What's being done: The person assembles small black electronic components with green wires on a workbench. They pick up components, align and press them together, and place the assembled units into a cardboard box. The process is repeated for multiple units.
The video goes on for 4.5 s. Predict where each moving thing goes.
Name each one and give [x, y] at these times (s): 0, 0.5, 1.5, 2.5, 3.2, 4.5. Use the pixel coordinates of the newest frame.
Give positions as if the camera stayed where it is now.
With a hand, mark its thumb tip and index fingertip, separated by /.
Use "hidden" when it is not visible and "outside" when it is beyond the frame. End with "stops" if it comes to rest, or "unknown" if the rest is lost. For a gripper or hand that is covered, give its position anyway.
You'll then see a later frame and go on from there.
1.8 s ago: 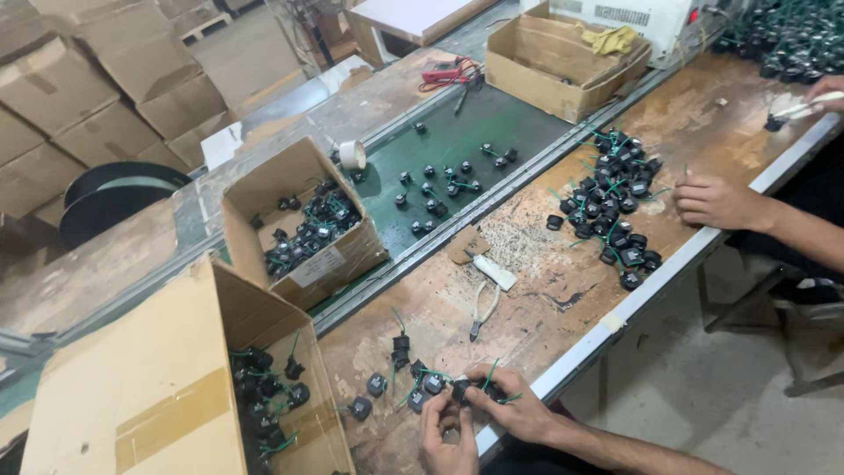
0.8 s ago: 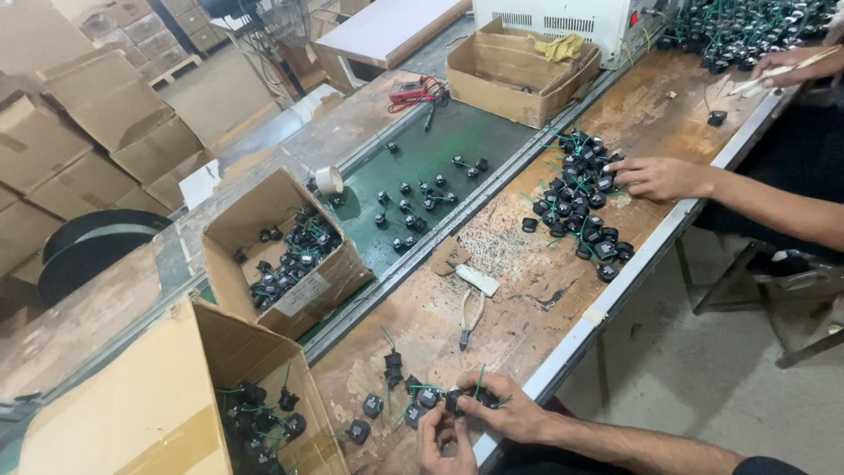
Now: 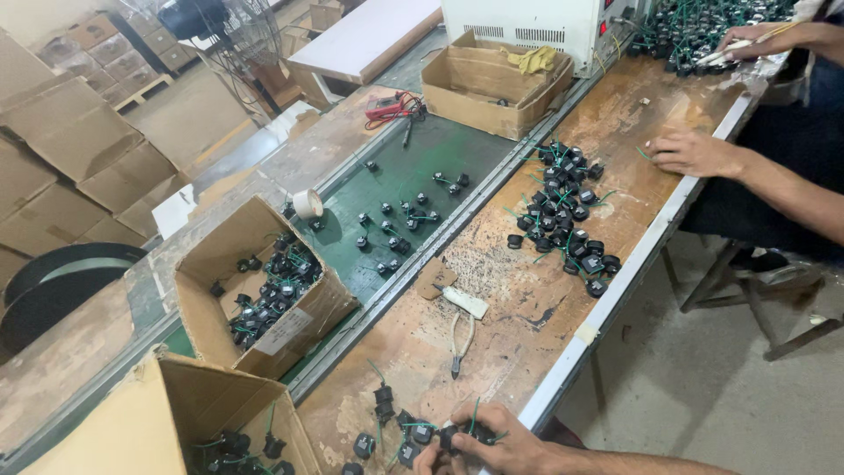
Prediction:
bunch of black components with green wires: [467, 434] [469, 433] [459, 437] [437, 430] [429, 443] [423, 403]
left hand: [457, 414]/[426, 413] [460, 415]/[433, 413] [449, 427]/[426, 421] [427, 430]/[406, 419] [429, 436]/[397, 419] [411, 401]/[391, 398]
right hand: [445, 439]/[444, 422] [449, 438]/[447, 422] [442, 443]/[441, 422] [423, 436]/[423, 415] [406, 455]/[407, 418] [416, 420]/[413, 388]

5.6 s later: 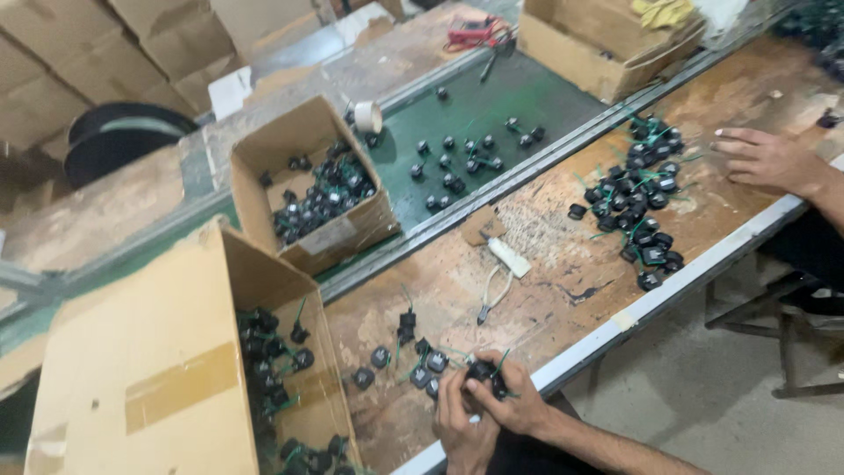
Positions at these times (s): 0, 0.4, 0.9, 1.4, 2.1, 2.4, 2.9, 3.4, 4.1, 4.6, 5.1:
bunch of black components with green wires: [487, 376] [492, 372] [487, 373] [485, 371] [496, 361] [493, 353] [498, 363] [504, 366] [503, 359] stops
black component with green wire: [434, 388] [434, 388] [434, 388] [434, 388] [434, 388] [456, 389] [474, 388] [498, 385] stops
left hand: [491, 379]/[467, 364] [475, 384]/[460, 368] [448, 383]/[439, 361] [452, 380]/[449, 361] [448, 375]/[440, 358] [451, 375]/[433, 380] [459, 371]/[441, 355] [465, 366]/[454, 345] [465, 362]/[457, 345] [476, 371]/[460, 345] [469, 365]/[452, 349]
right hand: [467, 383]/[472, 356] [479, 383]/[484, 357] [476, 389]/[477, 359] [476, 387]/[474, 358] [495, 371]/[492, 348] [497, 360]/[489, 346] [492, 381]/[491, 361] [494, 384]/[492, 357] [491, 377]/[486, 351] [482, 376]/[486, 357] [488, 373]/[487, 347]

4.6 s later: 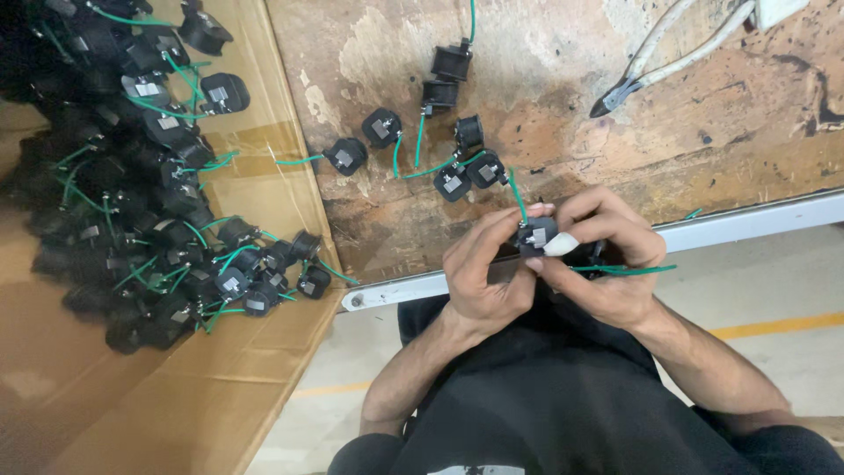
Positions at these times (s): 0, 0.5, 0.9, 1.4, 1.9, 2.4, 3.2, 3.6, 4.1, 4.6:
bunch of black components with green wires: [585, 255] [587, 242] [571, 259] [573, 255] [576, 240] [585, 236] [567, 131] [581, 149] [570, 170] [575, 176]
black component with green wire: [535, 237] [544, 236] [544, 237] [560, 231] [575, 224] hidden hidden hidden hidden hidden
black component with green wire: [485, 169] [485, 169] [485, 169] [485, 169] [485, 169] [529, 222] [521, 84] [531, 116] [525, 116] [526, 128]
left hand: [530, 250]/[524, 209] [522, 239]/[505, 219] [525, 248]/[526, 238] [520, 236]/[515, 211] [519, 221]/[495, 192] [504, 238]/[500, 218] [487, 153]/[451, 63] [507, 163]/[491, 107] [495, 169]/[479, 122] [509, 180]/[479, 136]
right hand: [536, 260]/[562, 242] [547, 255]/[569, 213] [537, 259]/[547, 221] [543, 251]/[557, 205] [548, 244]/[573, 200] [543, 257]/[587, 214] [538, 120]/[557, 53] [551, 129]/[538, 77] [557, 137]/[521, 102] [558, 145]/[536, 100]

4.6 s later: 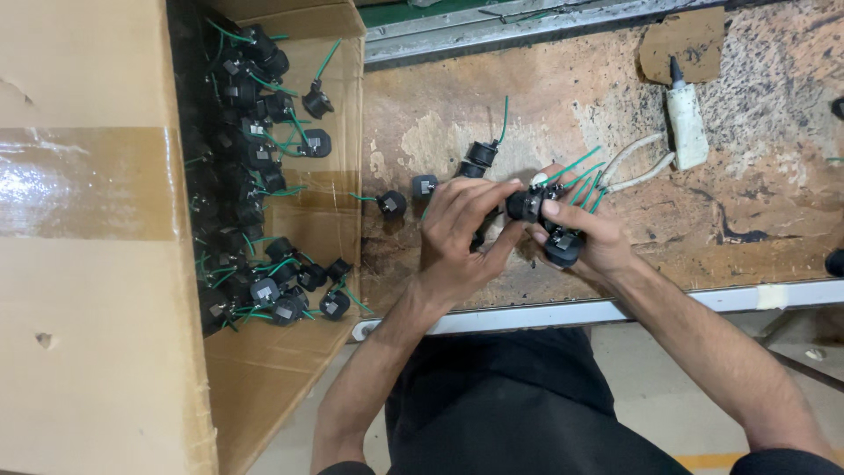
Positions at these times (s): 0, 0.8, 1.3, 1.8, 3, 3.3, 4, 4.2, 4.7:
bunch of black components with green wires: [561, 231] [559, 232] [558, 238] [558, 234] [582, 201] [577, 195] [579, 208] stops
black component with green wire: [525, 206] [528, 205] [525, 206] [533, 202] [575, 159] [574, 161] hidden hidden hidden
black component with green wire: hidden hidden hidden hidden [509, 153] [526, 164] [527, 152] [548, 166] [560, 168]
black component with green wire: [481, 154] [481, 154] [481, 154] [481, 154] [481, 154] [521, 119] stops
black component with green wire: [471, 170] [471, 170] [471, 170] [471, 170] [531, 161] [545, 142] [545, 134] stops
left hand: [522, 220]/[513, 183] [533, 226]/[509, 186] [529, 223]/[508, 195] [521, 219]/[527, 204] [519, 183]/[505, 120] [544, 177]/[527, 113] [537, 172]/[523, 134] [558, 187]/[541, 147] [555, 189]/[551, 146]
right hand: [551, 208]/[538, 182] [554, 201]/[532, 191] [543, 221]/[530, 194] [529, 227]/[531, 193] [599, 171]/[569, 156] [593, 178]/[567, 150] [600, 181]/[588, 182] [585, 172]/[567, 163] [587, 172]/[571, 161]

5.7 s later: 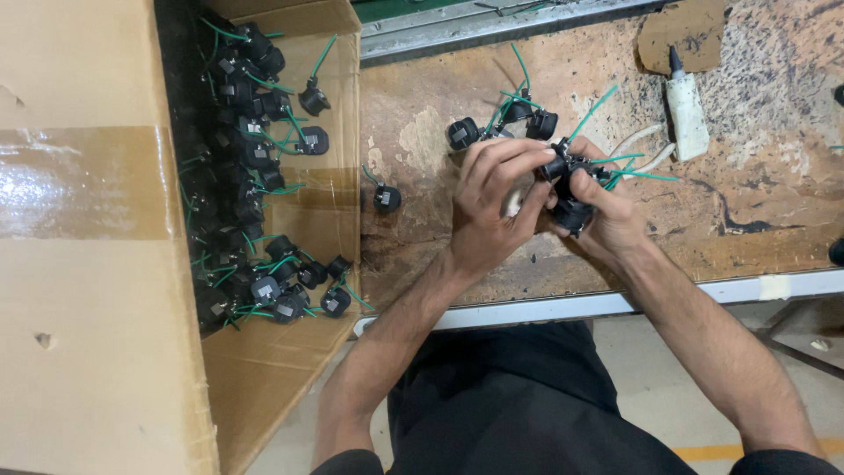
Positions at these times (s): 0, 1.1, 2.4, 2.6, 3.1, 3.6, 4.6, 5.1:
bunch of black components with green wires: [575, 198] [582, 194] [585, 192] [586, 192] [592, 185] [593, 185] [596, 190] outside
black component with green wire: [554, 162] [556, 163] [555, 163] [557, 163] [567, 149] [567, 151] [559, 158] [555, 156]
left hand: [548, 181]/[546, 154] [549, 179]/[548, 151] [556, 186]/[548, 181] [559, 189]/[546, 179] [549, 177]/[544, 163] [543, 176]/[541, 163] [554, 181]/[546, 152] [548, 181]/[542, 158]
right hand: [582, 175]/[565, 157] [582, 167]/[566, 154] [578, 171]/[576, 152] [577, 174]/[573, 148] [576, 176]/[583, 137] [570, 182]/[595, 139] [577, 166]/[576, 154] [758, 168]/[824, 130]

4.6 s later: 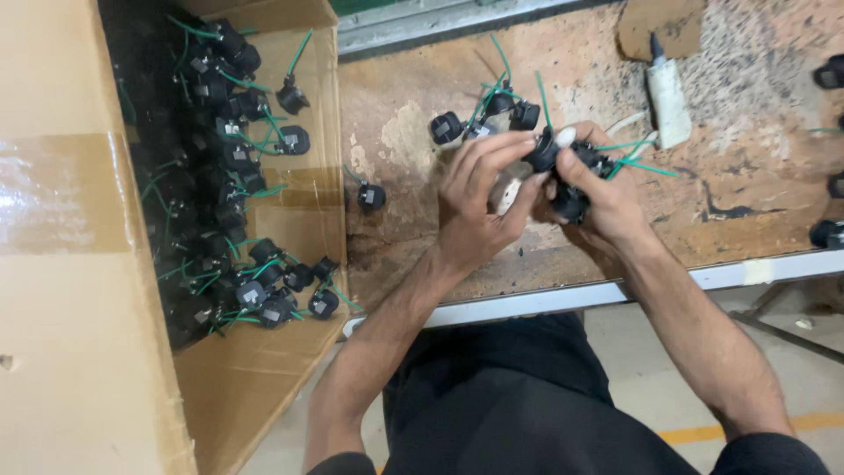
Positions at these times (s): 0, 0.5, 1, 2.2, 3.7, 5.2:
bunch of black components with green wires: [580, 182] [830, 138] hidden hidden hidden hidden
black component with green wire: [542, 152] [538, 150] [525, 141] [541, 162] [534, 162] [582, 114]
white-handled cutting pliers: [624, 139] [624, 139] [597, 163] [575, 228] [602, 211] hidden
left hand: [538, 175]/[528, 146] [532, 175]/[525, 153] [526, 167]/[510, 139] [521, 182]/[541, 159] [537, 187]/[523, 153] [455, 186]/[395, 127]
right hand: [560, 159]/[559, 147] [736, 156]/[798, 117] [616, 187]/[626, 176] [588, 203]/[588, 241] [581, 211]/[592, 217] [568, 121]/[576, 80]

